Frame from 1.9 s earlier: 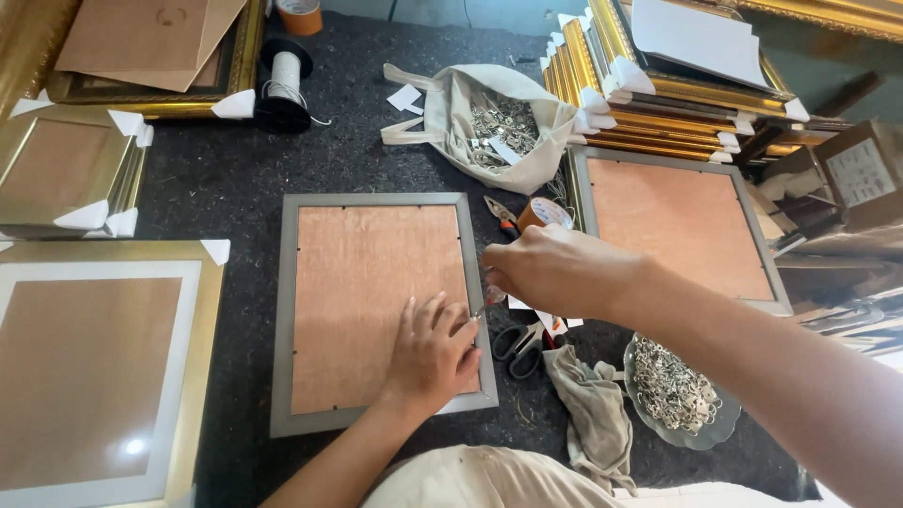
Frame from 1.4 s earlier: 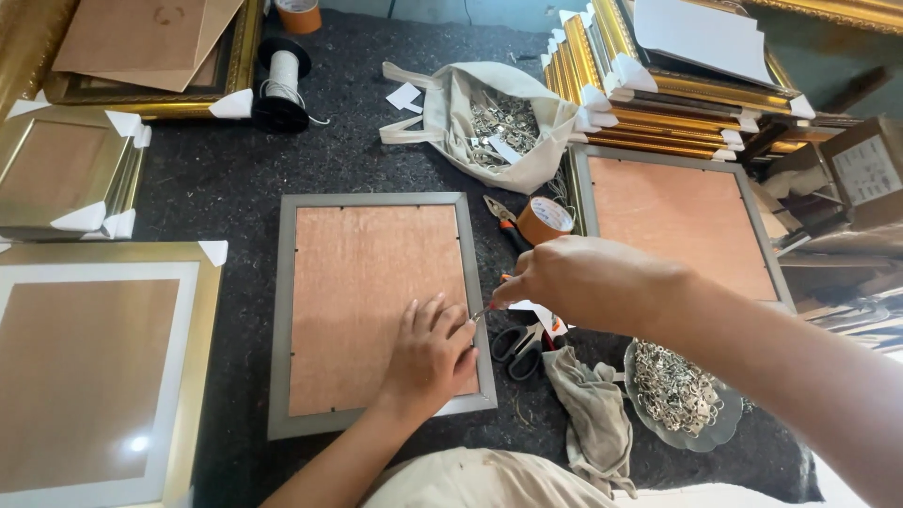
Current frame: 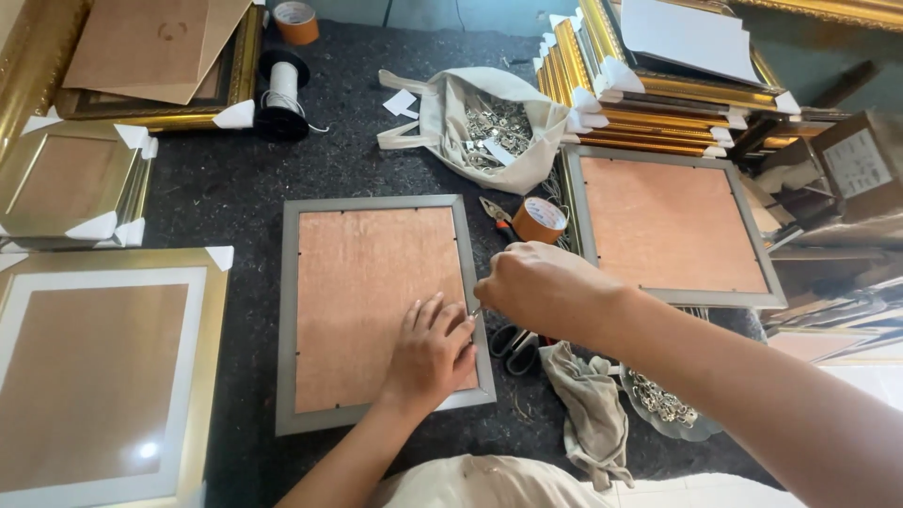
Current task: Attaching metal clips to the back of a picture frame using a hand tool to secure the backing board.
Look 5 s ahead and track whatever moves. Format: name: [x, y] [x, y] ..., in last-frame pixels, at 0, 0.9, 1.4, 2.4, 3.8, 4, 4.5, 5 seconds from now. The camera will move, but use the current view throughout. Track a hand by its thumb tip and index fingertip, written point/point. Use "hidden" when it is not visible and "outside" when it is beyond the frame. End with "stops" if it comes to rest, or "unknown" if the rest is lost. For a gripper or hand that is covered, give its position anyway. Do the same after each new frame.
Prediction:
right hand: [504, 294]/[512, 307] [499, 295]/[512, 291] [500, 273]/[525, 284] [522, 308]/[499, 311] [500, 313]/[525, 312] [501, 273]/[534, 291] [487, 279]/[515, 296] [530, 294]/[485, 306]

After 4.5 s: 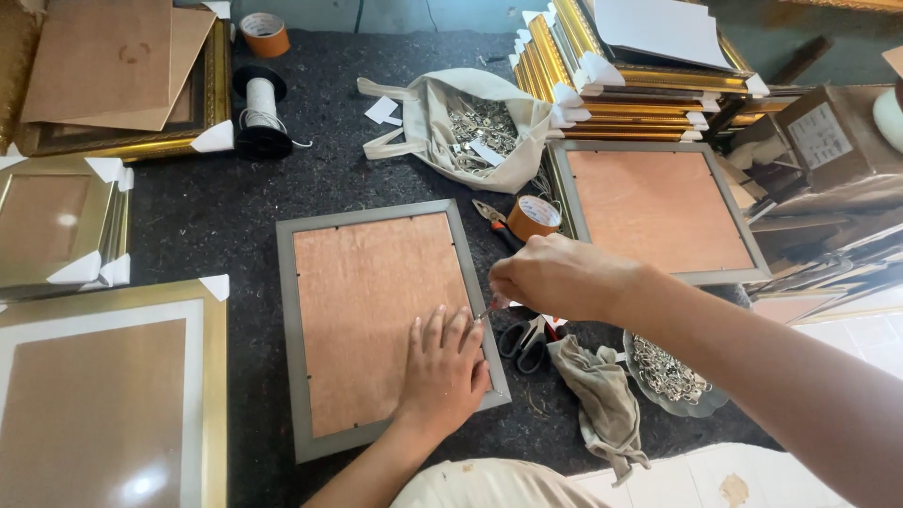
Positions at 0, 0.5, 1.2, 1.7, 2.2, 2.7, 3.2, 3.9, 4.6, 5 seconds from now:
red-handled screwdriver: [501, 299] [501, 302] [503, 301] [512, 294] [505, 295] [499, 302] [504, 295] [503, 296] [507, 286] [493, 279]
left hand: [483, 363]/[480, 326] [485, 362]/[481, 324] [484, 363]/[476, 323] [484, 364]/[480, 323] [485, 363]/[479, 326] [486, 363]/[482, 322] [486, 363]/[481, 324] [486, 361]/[482, 321] [484, 350]/[478, 313] [478, 338]/[472, 304]
right hand: [494, 281]/[522, 295] [536, 292]/[493, 307] [533, 297]/[493, 304] [506, 297]/[507, 270] [508, 278]/[536, 297] [522, 296]/[494, 307] [525, 308]/[488, 292] [566, 276]/[500, 304] [539, 285]/[500, 295] [504, 256]/[520, 262]

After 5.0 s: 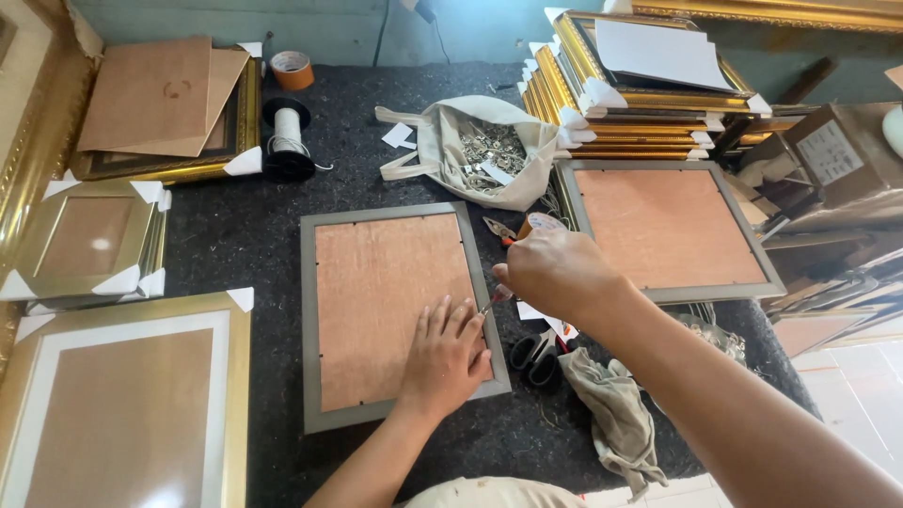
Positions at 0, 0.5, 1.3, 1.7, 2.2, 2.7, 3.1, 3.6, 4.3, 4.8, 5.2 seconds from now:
right hand: [512, 271]/[527, 277] [532, 300]/[515, 297] [507, 266]/[544, 281] [517, 272]/[526, 297] [490, 279]/[526, 278] [503, 272]/[527, 291] [535, 286]/[526, 290] [495, 275]/[521, 268] [490, 274]/[523, 289] [519, 280]/[514, 271] [519, 272]/[503, 274]

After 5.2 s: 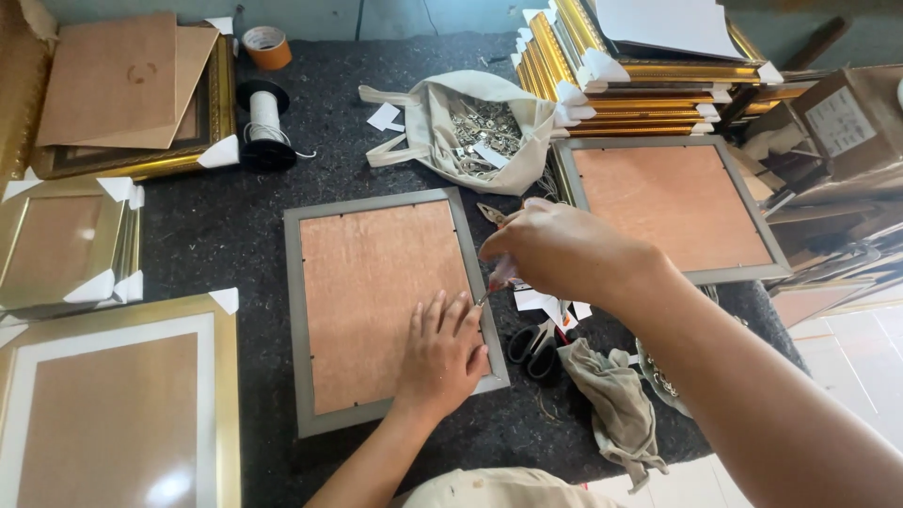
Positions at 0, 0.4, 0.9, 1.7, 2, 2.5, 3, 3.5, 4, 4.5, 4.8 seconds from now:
right hand: [518, 265]/[501, 268] [504, 249]/[536, 258] [520, 260]/[519, 287] [519, 289]/[511, 287] [503, 281]/[512, 248] [519, 247]/[523, 254] [500, 270]/[515, 284] [556, 273]/[499, 293] [495, 288]/[540, 273] [495, 278]/[520, 280] [547, 256]/[486, 266]

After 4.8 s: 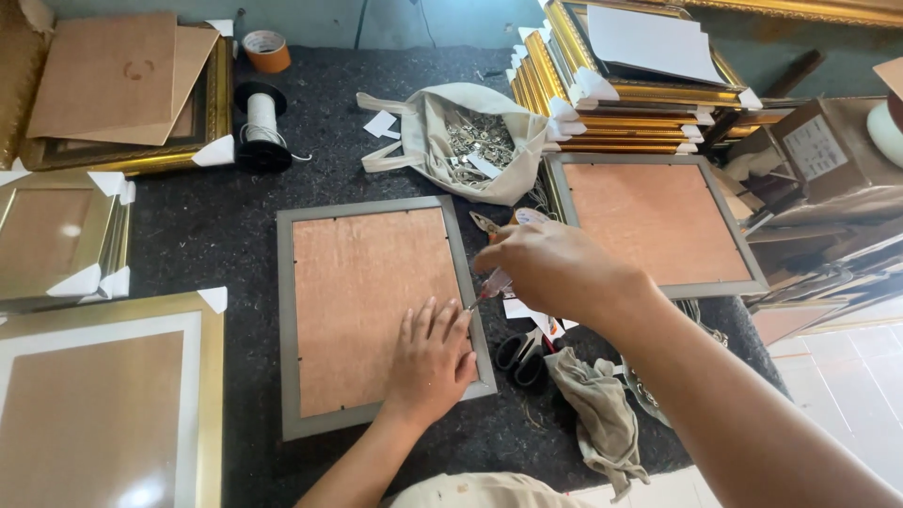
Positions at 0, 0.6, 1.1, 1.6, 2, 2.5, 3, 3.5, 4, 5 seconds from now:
right hand: [533, 265]/[474, 273] [499, 287]/[522, 279] [484, 266]/[518, 277] [508, 283]/[493, 308] [486, 296]/[524, 282] [487, 266]/[514, 278] [511, 274]/[504, 304] [495, 294]/[495, 284] [480, 272]/[522, 291] [532, 274]/[496, 280]

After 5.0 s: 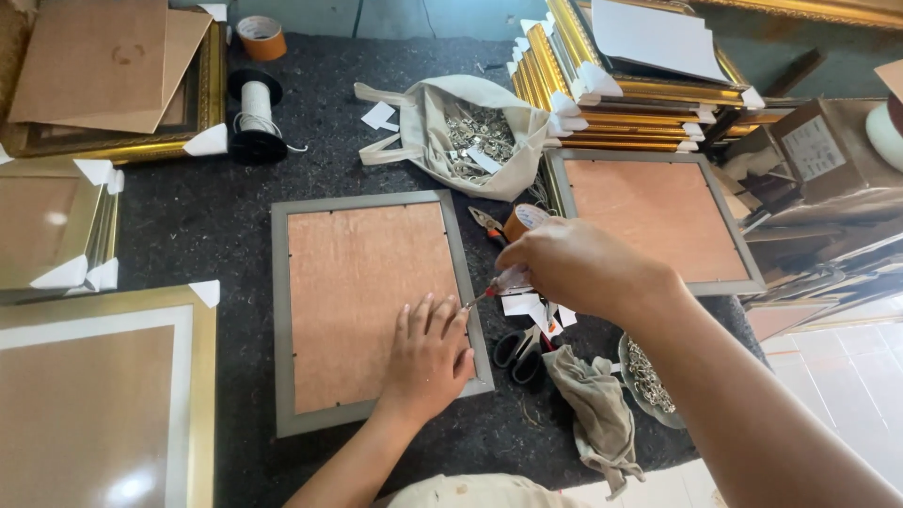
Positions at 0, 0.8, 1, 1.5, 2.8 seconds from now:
red-handled screwdriver: [505, 281] [492, 290] [489, 286] [493, 286] [542, 375]
left hand: [468, 350]/[466, 311] [457, 330]/[448, 309] [460, 315]/[454, 306] [460, 315]/[455, 309] [464, 340]/[468, 308]
right hand: [535, 271]/[499, 277] [502, 292]/[492, 303] [491, 270]/[491, 265] [508, 290]/[485, 292] [528, 345]/[517, 332]

